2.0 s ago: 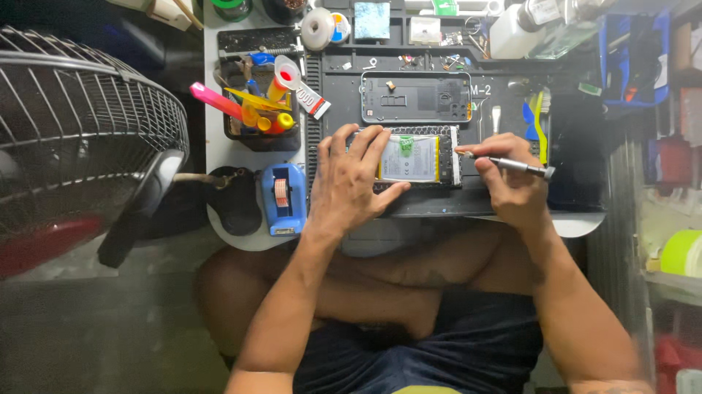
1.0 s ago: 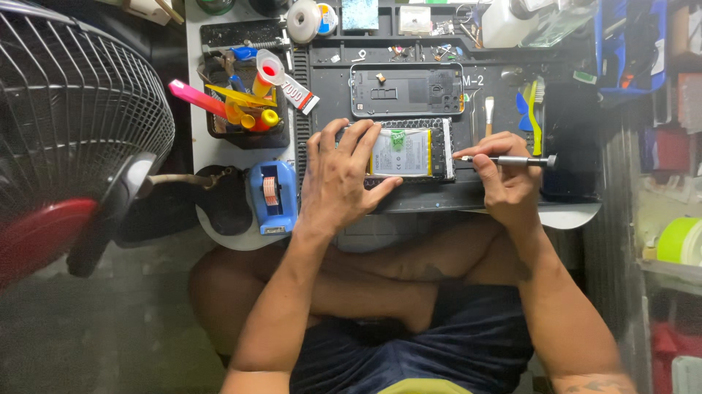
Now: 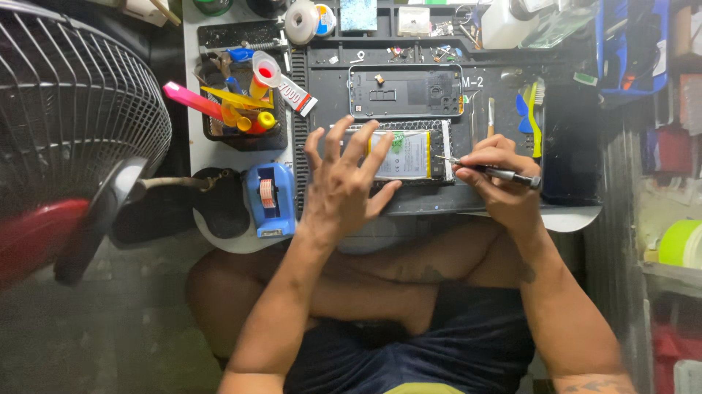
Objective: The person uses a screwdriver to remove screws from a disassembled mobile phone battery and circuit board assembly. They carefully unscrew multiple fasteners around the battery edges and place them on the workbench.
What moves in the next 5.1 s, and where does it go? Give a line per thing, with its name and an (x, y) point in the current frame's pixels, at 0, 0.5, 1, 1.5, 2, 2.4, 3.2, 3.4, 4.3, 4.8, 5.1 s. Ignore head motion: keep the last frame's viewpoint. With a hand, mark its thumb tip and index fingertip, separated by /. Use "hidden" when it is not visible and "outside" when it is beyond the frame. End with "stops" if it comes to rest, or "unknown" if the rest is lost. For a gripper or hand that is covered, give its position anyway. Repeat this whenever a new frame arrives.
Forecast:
silver and black precision screwdriver: (490, 171) (485, 167) (486, 166) (486, 164) (487, 163) (485, 166) (485, 172) (482, 173) (459, 153) (447, 147) (447, 148)
left hand: (394, 183)/(388, 134) (414, 185)/(426, 153) (414, 186)/(426, 154) (413, 186)/(427, 154) (414, 186)/(427, 156) (413, 186)/(428, 160) (437, 173)/(438, 154) (438, 167)/(440, 159) (436, 160)/(433, 165) (432, 171)/(430, 154) (416, 169)/(414, 148)
right hand: (455, 170)/(464, 163) (461, 166)/(462, 158) (461, 165)/(461, 158) (462, 162)/(464, 156) (462, 161)/(464, 157) (461, 163)/(462, 158) (457, 167)/(459, 163) (452, 166)/(455, 160) (467, 159)/(460, 158) (464, 145)/(455, 152) (445, 156)/(448, 138)

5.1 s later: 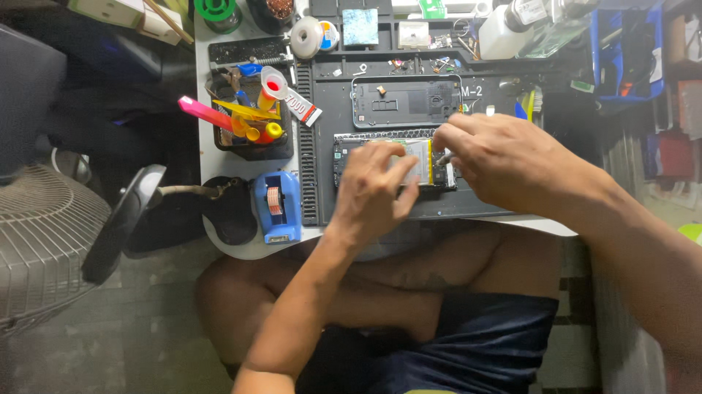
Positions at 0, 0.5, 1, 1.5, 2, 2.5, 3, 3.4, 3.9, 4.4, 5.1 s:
silver and black precision screwdriver: (446, 156) (447, 152) (448, 149) (458, 154) (457, 157) (462, 157) (457, 158) (478, 147) (471, 146) (466, 140) (452, 148)
left hand: (416, 176)/(414, 157) (397, 187)/(378, 142) stops
right hand: (445, 164)/(447, 147) (445, 159)/(447, 147) (446, 149)/(461, 148) (469, 157)/(465, 151) (466, 161)/(464, 156) (467, 165)/(472, 157) (438, 176)/(438, 166) (451, 161)/(448, 155) (446, 158)/(444, 157) (444, 159)/(488, 87) (448, 144)/(469, 141)

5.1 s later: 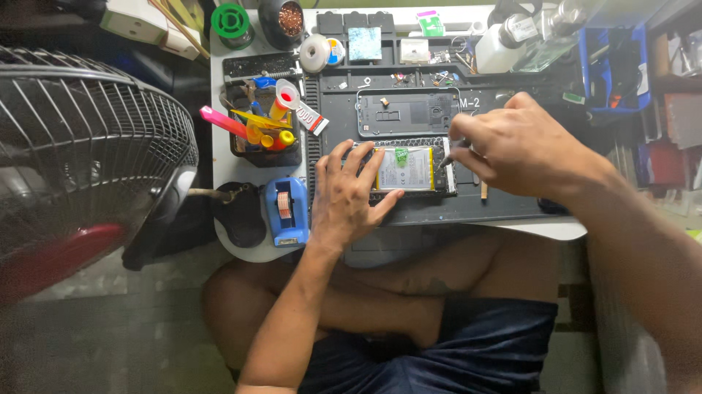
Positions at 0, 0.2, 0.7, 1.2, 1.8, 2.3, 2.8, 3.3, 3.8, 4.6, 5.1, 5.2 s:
silver and black precision screwdriver: (453, 154) (453, 153) (449, 154) (454, 154) (450, 160) (450, 159) (451, 158) (453, 157) (462, 161) (413, 120) (423, 110) (436, 107)
right hand: (450, 150)/(469, 148) (446, 155)/(470, 144) (440, 156)/(458, 150) (448, 157)/(461, 143) (451, 169)/(458, 150) (451, 163)/(465, 153) (452, 158)/(468, 152) (457, 164)/(470, 151) (438, 174)/(437, 169) (386, 132)/(382, 124) (392, 122)/(386, 119) (403, 120)/(395, 118)

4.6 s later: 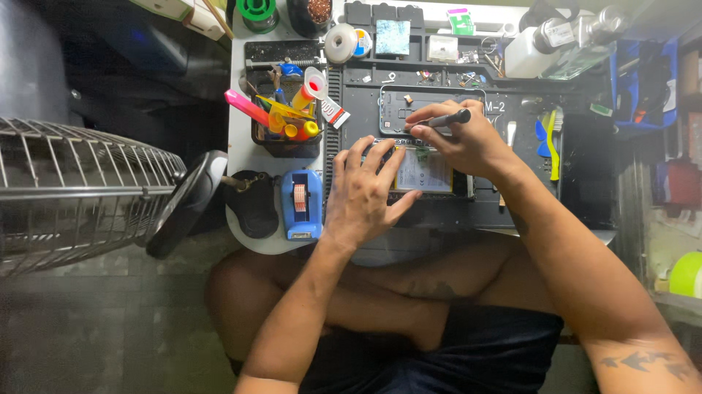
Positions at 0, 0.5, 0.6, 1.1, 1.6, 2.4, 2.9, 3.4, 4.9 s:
silver and black precision screwdriver: (441, 120) (453, 111) (470, 109) (494, 145) (494, 147) (492, 153) (521, 180) (513, 187) (502, 177)
left hand: (418, 195)/(402, 150) (418, 196)/(403, 151) (419, 189)/(403, 150) (428, 164)/(436, 153) (427, 162)/(432, 158) (427, 166)/(429, 159) (429, 191)/(416, 152) stops
right hand: (412, 131)/(408, 122) (420, 121)/(414, 118) (434, 119)/(425, 117) (459, 146)/(445, 145) (460, 145)/(447, 143) (464, 152)/(452, 148) (491, 184)/(486, 181) (476, 189)/(473, 186) (470, 185)/(473, 185)

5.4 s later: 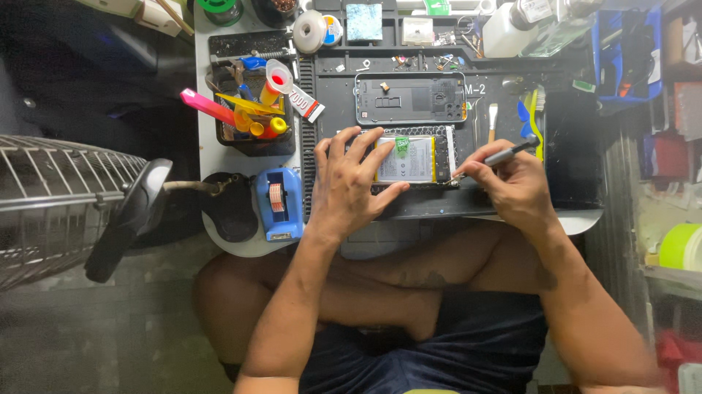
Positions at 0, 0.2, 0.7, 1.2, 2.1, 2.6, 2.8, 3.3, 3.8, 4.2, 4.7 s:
silver and black precision screwdriver: (497, 158) (516, 157) (495, 171) (497, 173) (486, 187) (487, 188) (487, 188) (487, 188) (488, 189) (486, 189) (488, 176)
right hand: (465, 167)/(466, 169) (487, 159)/(488, 163) (470, 175)/(487, 164) (472, 179)/(485, 174) (473, 190)/(480, 184) (473, 192)/(480, 186) (473, 192)/(480, 187) (472, 192)/(480, 188) (473, 193)/(481, 189) (472, 194)/(480, 189) (471, 179)/(472, 175)

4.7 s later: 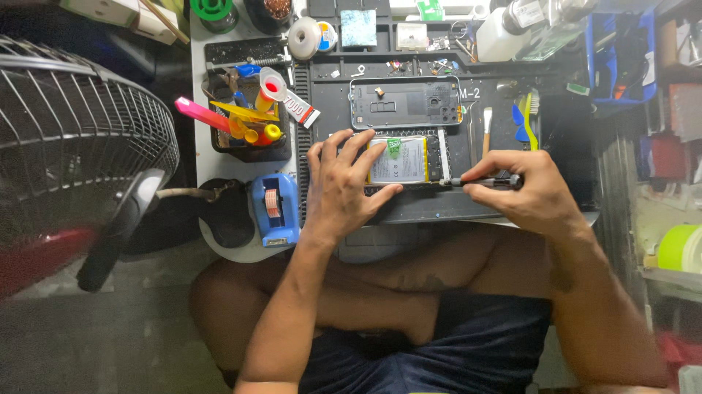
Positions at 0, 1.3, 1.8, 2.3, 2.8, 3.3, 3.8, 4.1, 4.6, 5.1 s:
silver and black precision screwdriver: (483, 182) (458, 176) (454, 174) stops
left hand: (399, 189)/(383, 146) (401, 189)/(401, 161) (397, 190)/(378, 145) stops
right hand: (466, 184)/(467, 180) (465, 184)/(465, 174) (440, 171)/(450, 167) (448, 170)/(451, 160) (446, 172)/(458, 166) (452, 172)/(454, 163) (447, 187)/(451, 170) (451, 168)/(464, 169) (452, 167)/(448, 158) (463, 171)/(465, 164)

